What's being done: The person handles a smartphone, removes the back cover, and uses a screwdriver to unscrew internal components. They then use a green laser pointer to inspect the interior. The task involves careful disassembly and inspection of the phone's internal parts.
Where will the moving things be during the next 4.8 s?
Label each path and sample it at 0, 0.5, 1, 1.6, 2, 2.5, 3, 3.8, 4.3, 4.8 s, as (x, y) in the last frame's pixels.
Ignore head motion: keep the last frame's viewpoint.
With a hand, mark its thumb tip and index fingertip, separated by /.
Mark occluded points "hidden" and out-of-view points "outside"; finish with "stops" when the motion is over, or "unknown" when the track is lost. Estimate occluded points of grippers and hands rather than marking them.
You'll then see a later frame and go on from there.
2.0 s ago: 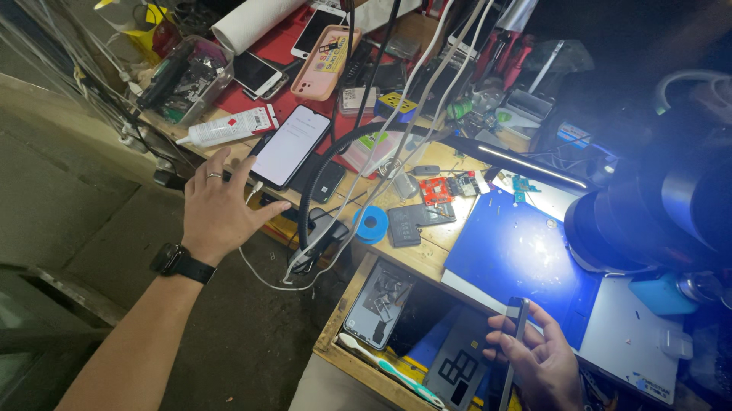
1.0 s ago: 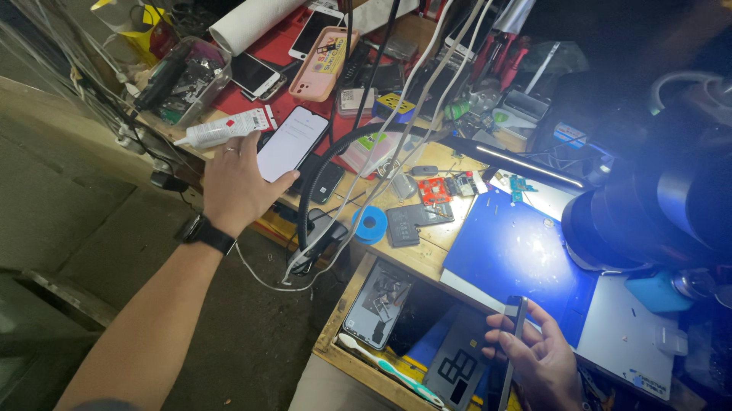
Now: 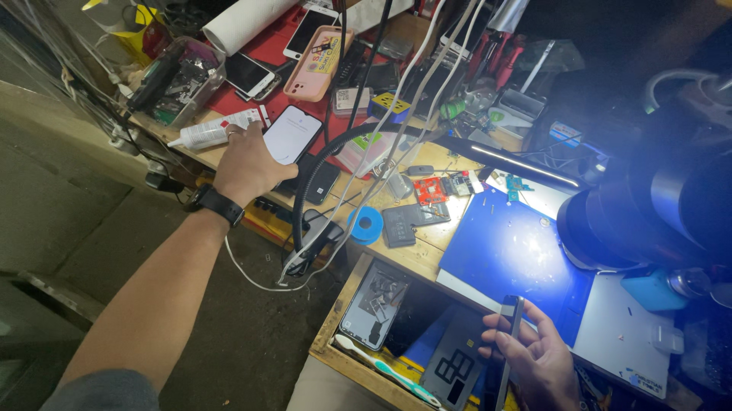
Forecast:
smartphone with lit white screen: (287, 140) (253, 122) (238, 96) (246, 100) (240, 107) stops
opened phone with exposed internals: (502, 353) (502, 354) (504, 351) (500, 355) (502, 354) (505, 359) (513, 378) (556, 397) (579, 378) (568, 322)
black phone back cover: (311, 176) (311, 176) (311, 176) (311, 176) (311, 176) (311, 176) (309, 186) (215, 273) (445, 372) (505, 373)
left hand: (297, 168)/(257, 122) (269, 155)/(230, 110) (261, 119)/(222, 81) (267, 127)/(222, 74) (242, 132)/(208, 103) (247, 158)/(244, 158) (227, 178)/(229, 173) (140, 277)/(136, 272) (321, 324)/(326, 310) (426, 331)/(432, 320)
right hand: (503, 332)/(517, 303) (502, 331)/(518, 305) (503, 334)/(516, 305) (500, 336)/(518, 305) (499, 334)/(515, 304) (502, 338)/(518, 305) (505, 351)/(522, 311) (545, 367)/(566, 325) (548, 351)/(598, 306) (533, 318)/(575, 285)

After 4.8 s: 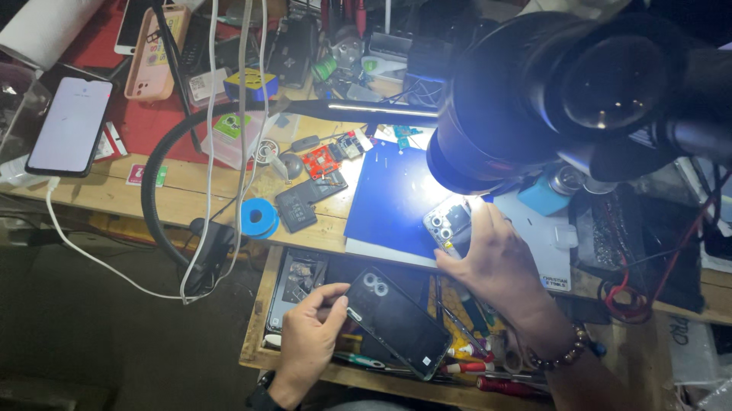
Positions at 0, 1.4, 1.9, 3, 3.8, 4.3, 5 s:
black phone back cover: (397, 321) (403, 322) (394, 316) (392, 317) (390, 332) (489, 299) (516, 362)
dark green phone case: hidden hidden hidden hidden (399, 311) (391, 327) (386, 325)
left hand: (347, 299)/(352, 287) (353, 300)/(361, 288) (352, 301)/(365, 292) (351, 312)/(353, 291) (341, 304)/(343, 290) (340, 315)/(338, 300) (340, 324)/(334, 305)
right hand: (437, 255)/(468, 212) (426, 309)/(448, 264) (375, 350)/(406, 289) (376, 351)/(374, 328) (371, 361)/(375, 351) (517, 320)/(522, 320) (523, 388)/(533, 383)

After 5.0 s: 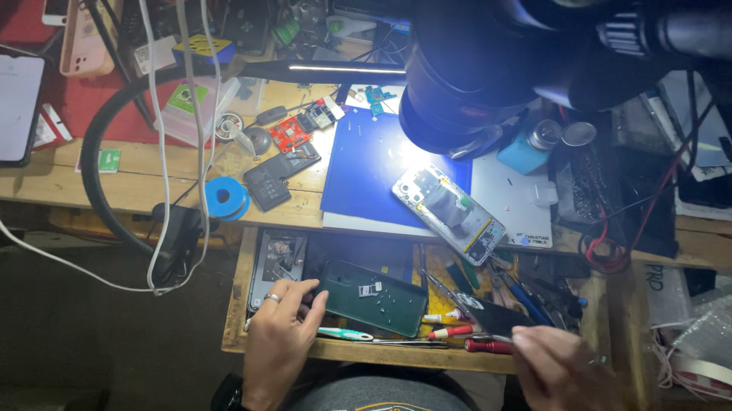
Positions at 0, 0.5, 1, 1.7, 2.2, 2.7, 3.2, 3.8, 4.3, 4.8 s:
opened phone with exposed internals: (448, 213) (448, 213) (450, 215) (451, 214) (383, 238) (324, 269) (310, 276) stops
black phone back cover: (503, 320) (510, 313) (482, 308) (482, 308) (482, 308) (511, 304) (534, 297) stops
silver screwdriver with red cap: (446, 293) (446, 293) (446, 293) (446, 293) (446, 293) (446, 293) (449, 295) (478, 297) (462, 306) (474, 308)
left hand: (325, 299)/(318, 281) (337, 299)/(334, 289) (414, 269)/(421, 255) (433, 238)/(440, 222) (372, 249)/(378, 216) (290, 262)/(337, 248) (267, 269)/(327, 260) (265, 266)/(324, 255) (271, 262)/(327, 251) (271, 266)/(327, 253)
right hand: (510, 345)/(520, 338) (485, 339)/(488, 322) (449, 264)/(497, 206) (449, 261)/(484, 208) (413, 332)/(439, 262) (497, 325)/(517, 285) (451, 309)/(456, 290) (485, 301)/(483, 289) (464, 311)/(492, 274) (455, 312)/(502, 280)

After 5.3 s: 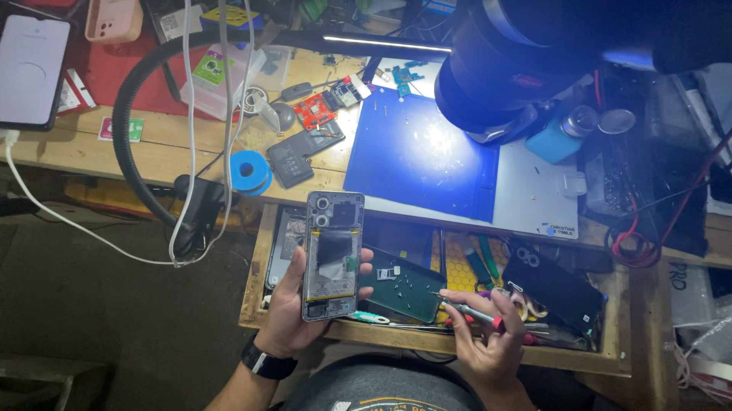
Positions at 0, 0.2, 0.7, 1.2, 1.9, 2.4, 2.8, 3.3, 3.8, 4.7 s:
opened phone with exposed internals: (333, 256) (332, 257) (335, 256) (372, 274) (369, 271) (369, 271) (372, 270) (377, 273) stops
silver screwdriver with red cap: (471, 312) (473, 310) (479, 306) (468, 248) (454, 245) (451, 247) (439, 262) (430, 253) (442, 251) (453, 259)
left hand: (293, 247)/(348, 238) (295, 250)/(348, 237) (298, 248)/(350, 238) (340, 257)/(391, 252) (336, 254)/(389, 249) (336, 254)/(388, 248) (339, 255)/(386, 245) (347, 259)/(385, 249) stops
right hand: (450, 311)/(492, 292) (452, 308)/(493, 288) (458, 306)/(505, 283) (447, 249)/(504, 220) (433, 247)/(486, 215) (432, 249)/(484, 216) (415, 270)/(424, 244) (432, 257)/(440, 242) (439, 265)/(442, 235) (436, 268)/(447, 247)

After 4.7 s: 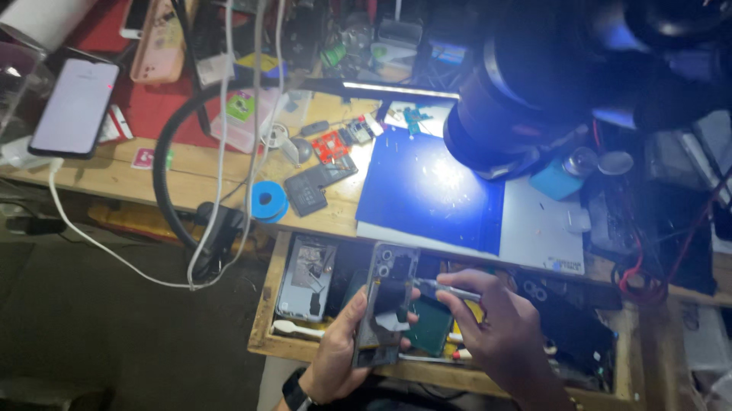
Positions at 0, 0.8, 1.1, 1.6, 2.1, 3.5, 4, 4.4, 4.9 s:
opened phone with exposed internals: (387, 304) (358, 293) (363, 297) (370, 301) stops
silver screwdriver with red cap: (460, 292) (465, 349) (472, 342) (423, 274) (421, 276) (416, 290) (412, 290) (418, 291) (418, 292)
left hand: (359, 289)/(396, 277) (321, 280)/(372, 267) (329, 281)/(379, 272) (336, 279)/(387, 279) stops
right hand: (443, 301)/(453, 280) (447, 349)/(468, 334) (459, 344)/(485, 327) (426, 276)/(445, 262) (429, 276)/(449, 262) (411, 298)/(431, 287) (403, 298)/(422, 290) (405, 295)/(427, 280) (404, 297)/(426, 283)

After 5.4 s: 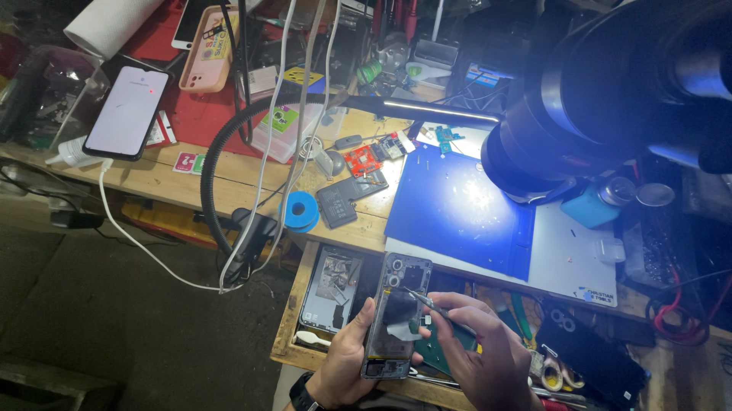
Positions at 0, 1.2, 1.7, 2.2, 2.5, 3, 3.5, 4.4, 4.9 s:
silver screwdriver with red cap: (447, 315) (456, 312) (464, 317) (466, 319) (457, 315) (496, 349) (489, 350) (459, 283) (460, 286)
right hand: (431, 320)/(456, 309) (444, 316)/(455, 297) (443, 312)/(457, 299) (447, 324)/(457, 306) (444, 320)/(456, 303) (487, 350)/(503, 340) (482, 353)/(497, 346) (454, 278)/(461, 276) (453, 278)/(459, 277)

